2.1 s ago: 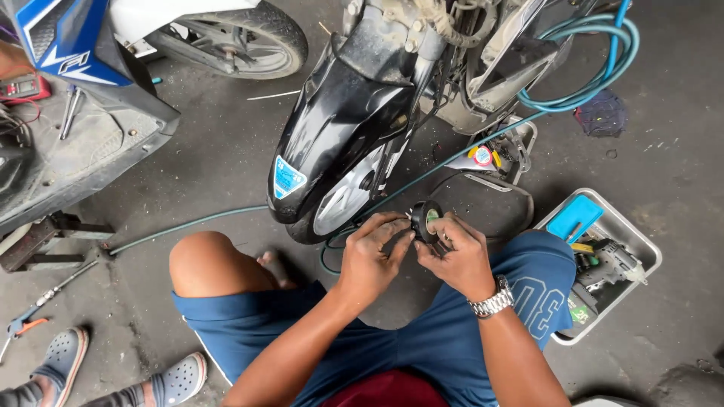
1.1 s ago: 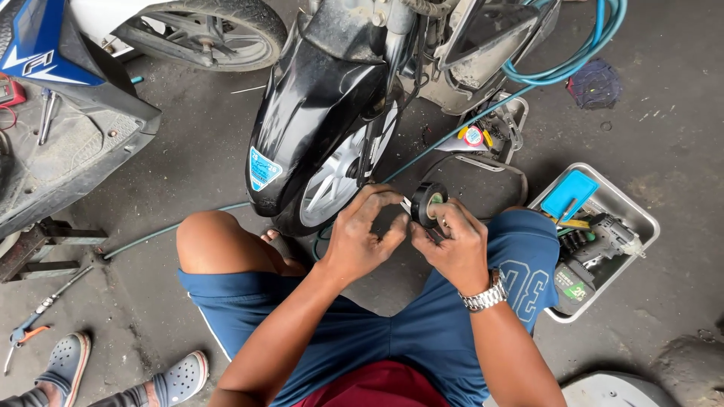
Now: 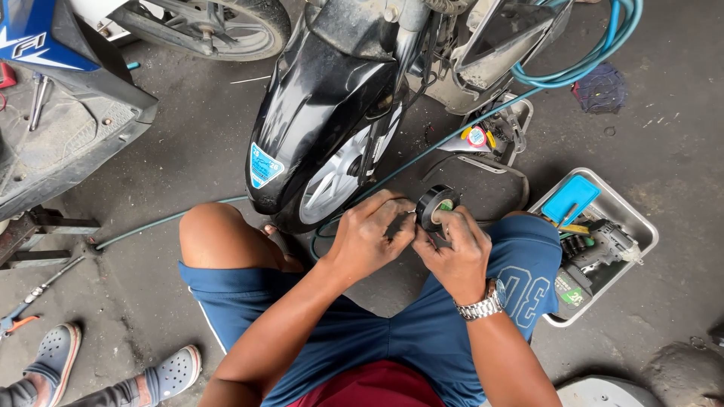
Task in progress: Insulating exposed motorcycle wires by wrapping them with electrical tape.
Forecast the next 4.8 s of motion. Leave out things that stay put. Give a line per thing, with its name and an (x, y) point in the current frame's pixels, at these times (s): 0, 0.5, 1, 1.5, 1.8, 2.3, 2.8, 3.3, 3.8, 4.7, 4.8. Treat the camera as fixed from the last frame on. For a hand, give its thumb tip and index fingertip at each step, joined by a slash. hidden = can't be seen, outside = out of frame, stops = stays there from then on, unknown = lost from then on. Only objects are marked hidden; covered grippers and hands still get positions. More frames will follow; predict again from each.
black electrical tape roll: (438, 207) (430, 211) (422, 211) (432, 202) (436, 201) (441, 202) (420, 217) stops
left hand: (416, 211)/(413, 211) (404, 207)/(403, 205) (398, 223)/(399, 228) (431, 228)/(429, 220) (431, 235)/(437, 224) (407, 214)/(401, 211) (397, 210)/(400, 195) (407, 225)/(408, 204) (410, 225)/(411, 204) (402, 214)/(405, 200) (405, 219)/(405, 202)
right hand: (424, 219)/(434, 219) (409, 224)/(424, 225) (411, 224)/(420, 220) (432, 218)/(425, 211) (435, 219)/(431, 212) (425, 219)/(441, 214) (414, 224)/(426, 229) (417, 221)/(418, 225) (418, 221)/(420, 224) (411, 220)/(416, 222) (412, 218)/(416, 220)

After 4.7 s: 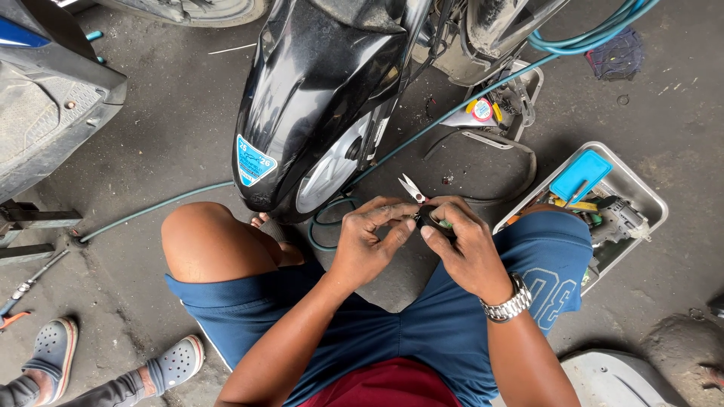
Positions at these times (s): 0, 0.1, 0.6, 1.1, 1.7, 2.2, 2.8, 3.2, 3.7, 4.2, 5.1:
black electrical tape roll: (436, 220) (435, 221) (431, 224) (429, 220) (405, 186) (409, 201) (420, 188) (419, 186) (419, 185) (421, 190) (429, 182)
small wire piece with metal connector: (413, 217) (411, 218) hidden hidden hidden hidden (384, 186) (388, 184) stops
left hand: (415, 220)/(418, 204) (418, 225)/(418, 206) (399, 223)/(413, 212) (403, 225)/(404, 216) (362, 200)/(362, 188) (380, 198)/(381, 185) (383, 188)/(384, 174) (392, 188)/(385, 174) (392, 185)/(390, 174) (397, 194)/(391, 182) (398, 192)/(391, 177)
right hand: (424, 225)/(429, 225) (425, 222)/(428, 223) (423, 229)/(424, 222) (421, 225)/(418, 222) (399, 209)/(409, 199) (415, 217)/(403, 195) (417, 204)/(436, 210) (414, 204)/(429, 207) (413, 206)/(428, 206) (418, 208)/(429, 212) (422, 200)/(438, 199)

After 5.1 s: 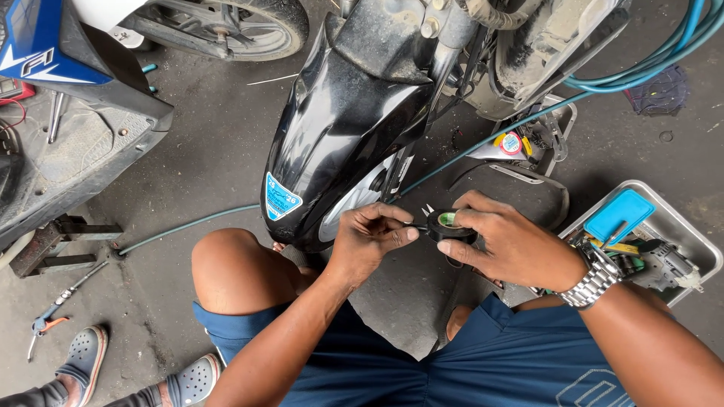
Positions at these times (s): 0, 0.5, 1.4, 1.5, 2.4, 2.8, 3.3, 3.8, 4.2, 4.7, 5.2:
black electrical tape roll: (449, 226) (445, 228) (447, 229) (445, 228) (443, 231) (443, 230) (447, 230) (454, 225) (455, 233) (465, 231) (451, 216)
small wire piece with metal connector: (412, 226) (415, 226) (412, 226) (413, 225) (413, 227) (413, 226) (413, 227) (411, 229) (402, 229) (389, 228) (374, 227)
left hand: (417, 233)/(411, 217) (421, 233)/(415, 219) (418, 231)/(413, 219) (418, 232)/(415, 220) (420, 232)/(417, 219) (420, 233)/(415, 220) (420, 234)/(413, 220) (418, 235)/(412, 222) (423, 238)/(413, 228) (413, 244)/(412, 230) (381, 239)/(376, 221)
right hand: (441, 246)/(458, 244) (435, 247)/(450, 243) (438, 246)/(446, 242) (441, 248)/(449, 245) (442, 254)/(453, 248) (439, 250)/(450, 246) (437, 250)/(454, 243) (446, 240)/(456, 237) (457, 252)/(459, 243) (465, 249)/(467, 235) (450, 240)/(458, 216)

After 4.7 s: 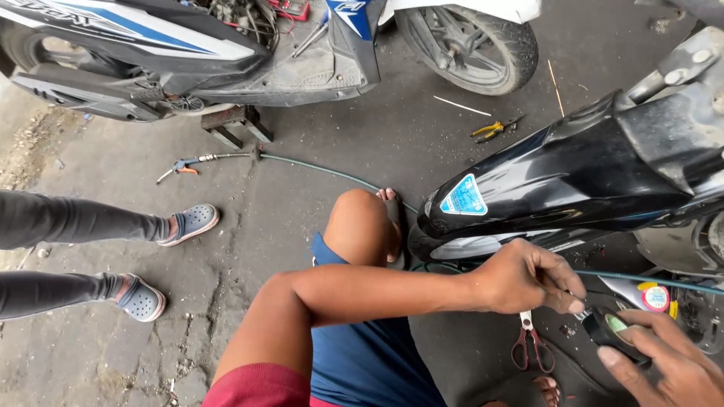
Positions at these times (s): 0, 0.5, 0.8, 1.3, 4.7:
black electrical tape roll: (614, 335) (616, 312) (659, 305) (617, 299) (635, 316)
small wire piece with metal connector: (563, 281) (563, 271) (627, 262) hidden hidden
left hand: (578, 309)/(583, 297) (566, 284)/(568, 268) (629, 274)/(636, 261) (590, 277)/(590, 261) (593, 278)/(595, 262)
right hand: (607, 350)/(611, 340) (604, 331)/(619, 318) (657, 323)/(641, 314) (614, 321)/(611, 309) (630, 328)/(629, 318)

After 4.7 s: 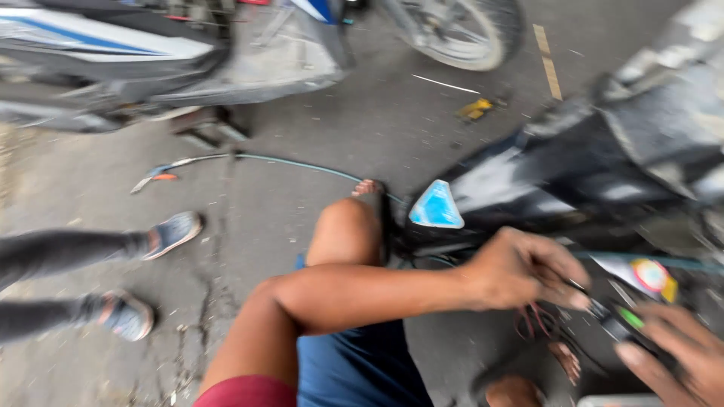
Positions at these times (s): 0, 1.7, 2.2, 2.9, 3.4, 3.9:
black electrical tape roll: (629, 330) hidden hidden (641, 329) (647, 327) (638, 328)
left hand: (580, 303)/(582, 281) (586, 309)/(596, 292) (591, 315)/(598, 298) (589, 310)/(588, 289) (597, 309)/(600, 294) (597, 320)/(599, 298)

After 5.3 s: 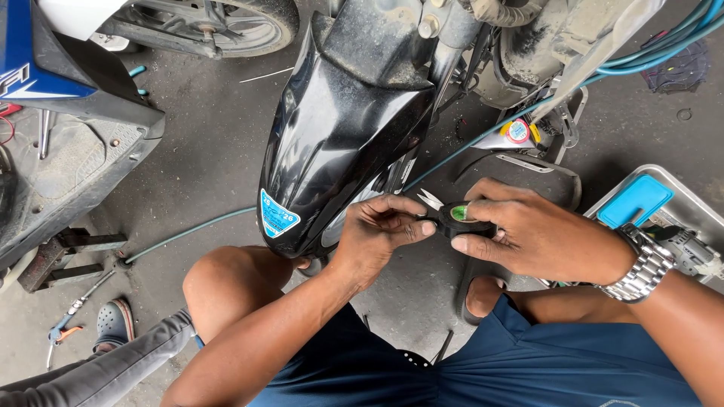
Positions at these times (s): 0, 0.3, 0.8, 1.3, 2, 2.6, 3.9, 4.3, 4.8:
right hand: (458, 245)/(467, 237) (466, 237)/(469, 234) (461, 241)/(462, 234) (459, 252)/(466, 248) (463, 240)/(462, 233) (461, 245)/(466, 239) (458, 244)/(464, 235) (467, 233)/(462, 229) (468, 237)/(477, 240)

